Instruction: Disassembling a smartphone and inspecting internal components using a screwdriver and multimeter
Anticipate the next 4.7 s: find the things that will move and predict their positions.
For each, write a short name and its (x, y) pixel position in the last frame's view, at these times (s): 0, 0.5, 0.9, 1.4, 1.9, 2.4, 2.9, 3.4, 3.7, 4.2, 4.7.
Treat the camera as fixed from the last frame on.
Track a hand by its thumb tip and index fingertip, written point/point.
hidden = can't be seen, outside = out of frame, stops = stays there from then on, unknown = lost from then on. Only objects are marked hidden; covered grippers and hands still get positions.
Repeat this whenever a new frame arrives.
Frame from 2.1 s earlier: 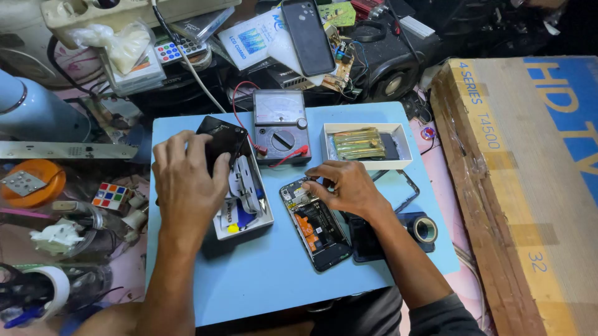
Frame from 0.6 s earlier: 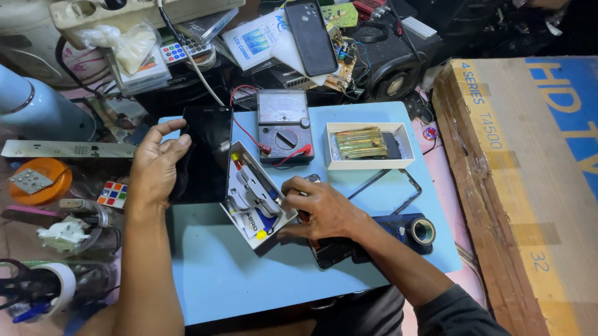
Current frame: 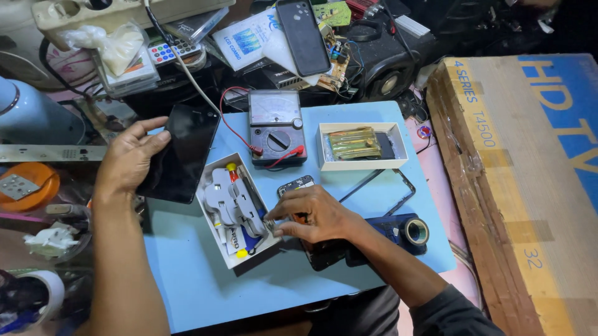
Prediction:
black phone screen panel: (180, 154) (178, 167) (169, 161) (213, 163) (220, 153) stops
white box of tools: (239, 211) (245, 210) (242, 216) (249, 225) stops
gray plastic clamp: (244, 205) (244, 205) (244, 205) (244, 205) (264, 201) (226, 158) (231, 160) (237, 150) (237, 150) hidden hidden
gray plastic clamp: (222, 198) (222, 198) (222, 198) (222, 198) (222, 198) (222, 198) (222, 198) (253, 201) (233, 173) (233, 157) (237, 150)
red and yellow screwdriver: (235, 177) (235, 177) (235, 177) (235, 177) (235, 177) (235, 177) (235, 177) (235, 177) (235, 177) (235, 177) (271, 192)
left hand: (167, 136)/(168, 121) (169, 144)/(170, 128) (154, 141)/(149, 128) (208, 143)/(203, 130) (280, 225)/(254, 210) (222, 151)/(213, 159) (223, 148)/(212, 149) (259, 194)/(239, 191) (227, 161)/(212, 173) (233, 143)/(230, 142) (269, 197)/(258, 200)
right hand: (274, 232)/(267, 220) (269, 210)/(262, 197) (273, 206)/(257, 178) (276, 201)/(275, 196) (279, 184)/(277, 180) (275, 194)/(274, 191) (280, 184)/(274, 182) (277, 184)/(268, 178) stops

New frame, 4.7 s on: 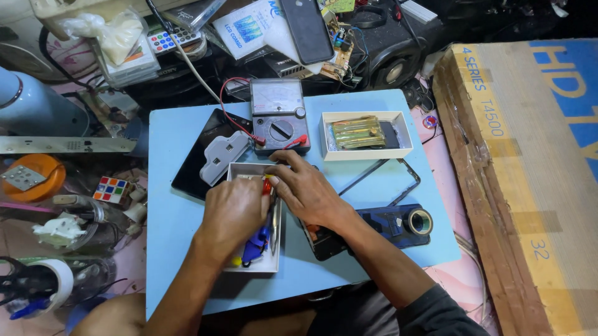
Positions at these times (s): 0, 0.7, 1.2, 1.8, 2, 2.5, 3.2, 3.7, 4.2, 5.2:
red and yellow screwdriver: (266, 191) (269, 192) (255, 152) (249, 135) (253, 137) (266, 139) (277, 147) (278, 148) (282, 148) (337, 223)
left hand: (268, 194)/(257, 197) (269, 196)/(255, 195) (255, 137)/(255, 140) (236, 126)/(228, 123) (239, 129)/(218, 113) (250, 130)/(243, 135) (260, 135)/(254, 159) (261, 133)/(257, 168) (258, 129)/(259, 172) (270, 151)/(278, 181)
right hand: (273, 177)/(264, 172) (277, 175)/(268, 175) (284, 164)/(268, 160) (300, 165)/(286, 145) (302, 158)/(291, 142) (315, 148)/(307, 133) (321, 146)/(314, 133) (322, 144)/(315, 131) (322, 144)/(315, 132) (349, 192)/(340, 193)

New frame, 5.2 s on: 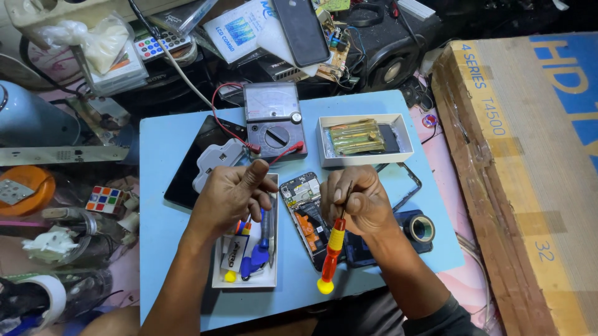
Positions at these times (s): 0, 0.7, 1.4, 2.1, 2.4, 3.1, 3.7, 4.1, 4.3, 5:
red and yellow screwdriver: (335, 245) (285, 182) (275, 173) (279, 171) (289, 178) (283, 172) (290, 173) (283, 143) (274, 146) (262, 141)
opened smartphone with exposed internals: (311, 221) (311, 221) (314, 219) (319, 213) (320, 213) (313, 210) (313, 195) (309, 167) (312, 167) (319, 168)
left hand: (265, 159)/(274, 189) (294, 193)/(290, 198) (286, 182)/(289, 184) (290, 182)/(293, 168) (295, 192)/(299, 183) (291, 186)/(294, 185) (298, 185)/(302, 181) (296, 155)/(301, 151) (288, 152)/(296, 144) (268, 155)/(281, 149)
right hand: (348, 201)/(338, 201) (309, 160)/(307, 156) (300, 226)/(301, 158) (298, 215)/(311, 159) (292, 216)/(311, 161) (308, 186)/(310, 141) (310, 167)/(311, 142) (303, 173)/(306, 137) (306, 166)/(310, 133) (322, 147)/(315, 138)

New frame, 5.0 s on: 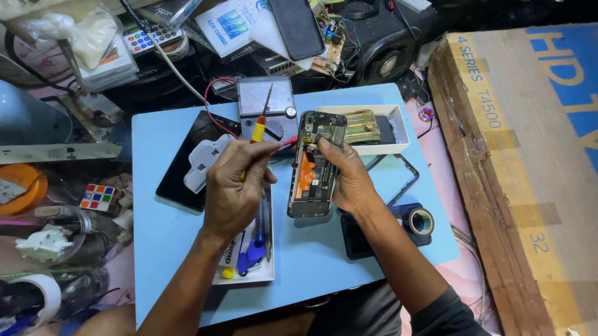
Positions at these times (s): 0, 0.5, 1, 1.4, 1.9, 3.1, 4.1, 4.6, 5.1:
red and yellow screwdriver: (257, 137) (282, 148) (245, 157) (250, 162) (260, 159) (268, 165) (282, 175) stops
opened smartphone with exposed internals: (316, 164) (308, 173) (311, 166) (309, 171) (312, 186) (307, 209) stops
left hand: (263, 152)/(277, 146) (280, 168)/(299, 156) (256, 159)/(256, 134) (249, 169)/(238, 144) (273, 163)/(264, 134) (279, 170)/(273, 143) (287, 178)/(290, 157) stops
right hand: (319, 143)/(312, 134) (295, 164)/(301, 146) (302, 153)/(306, 137) (298, 151)/(302, 143) (293, 180)/(302, 144) (294, 191)/(299, 162) (300, 186)/(283, 187) (310, 188)/(281, 188) (302, 187)/(285, 185)

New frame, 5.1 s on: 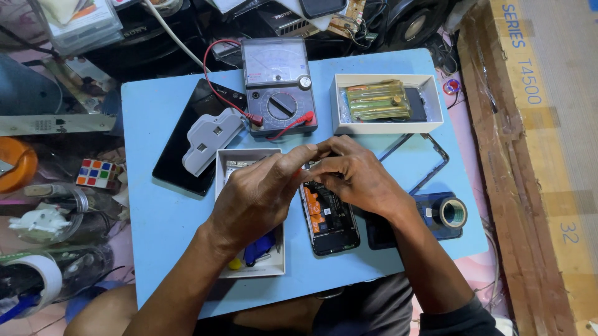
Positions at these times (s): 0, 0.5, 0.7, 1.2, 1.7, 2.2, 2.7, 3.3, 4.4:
left hand: (306, 171)/(312, 148) (312, 182)/(335, 166) (311, 183)/(337, 167) (312, 179)/(342, 163) (315, 178)/(343, 157) (318, 176)/(338, 155) (315, 176)/(330, 148) (311, 172)/(327, 148) (320, 177)/(325, 139)
right hand: (318, 177)/(299, 175) (314, 174)/(311, 172) (312, 176)/(309, 171) (311, 174)/(316, 173) (311, 172)/(315, 173) (312, 175)/(314, 171) (312, 175)/(309, 167) stops

